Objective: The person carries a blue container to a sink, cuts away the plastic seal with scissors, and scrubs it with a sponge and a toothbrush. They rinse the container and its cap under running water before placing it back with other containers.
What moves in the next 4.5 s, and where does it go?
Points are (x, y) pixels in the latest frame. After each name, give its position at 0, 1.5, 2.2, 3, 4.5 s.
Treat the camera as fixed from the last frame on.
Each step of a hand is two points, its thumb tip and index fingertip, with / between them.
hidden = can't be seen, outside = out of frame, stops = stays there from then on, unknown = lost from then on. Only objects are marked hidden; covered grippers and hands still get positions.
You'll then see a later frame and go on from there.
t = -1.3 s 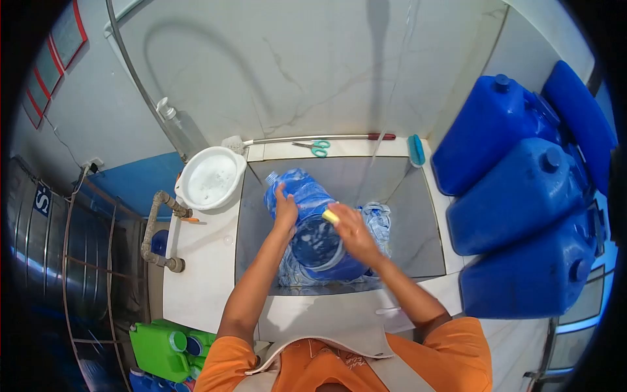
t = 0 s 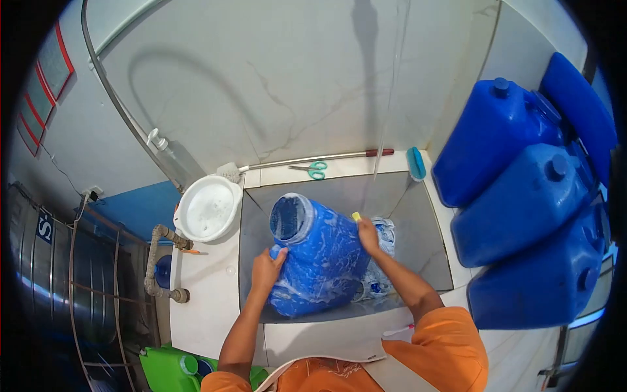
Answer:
soapy blue water container: (318, 260) (305, 260) (331, 254) (343, 251) (362, 231)
yellow sponge: (357, 218) (288, 203) (278, 177) stops
left hand: (287, 247)/(273, 253) (269, 248)/(265, 263) (315, 236)/(302, 240) (343, 236)/(330, 235) (369, 196)/(365, 182)
right hand: (357, 217)/(353, 217) (295, 211)/(293, 198) (364, 170)/(361, 174) (374, 167)/(369, 169) (366, 164)/(361, 167)

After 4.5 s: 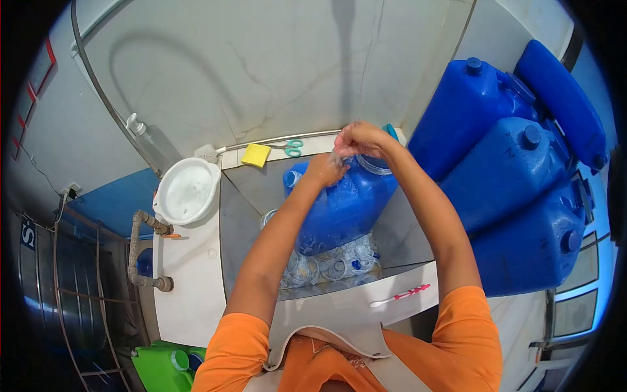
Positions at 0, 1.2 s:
soapy blue water container: (341, 204) (317, 216)
left hand: (346, 169)/(342, 156) (298, 205)/(287, 206)

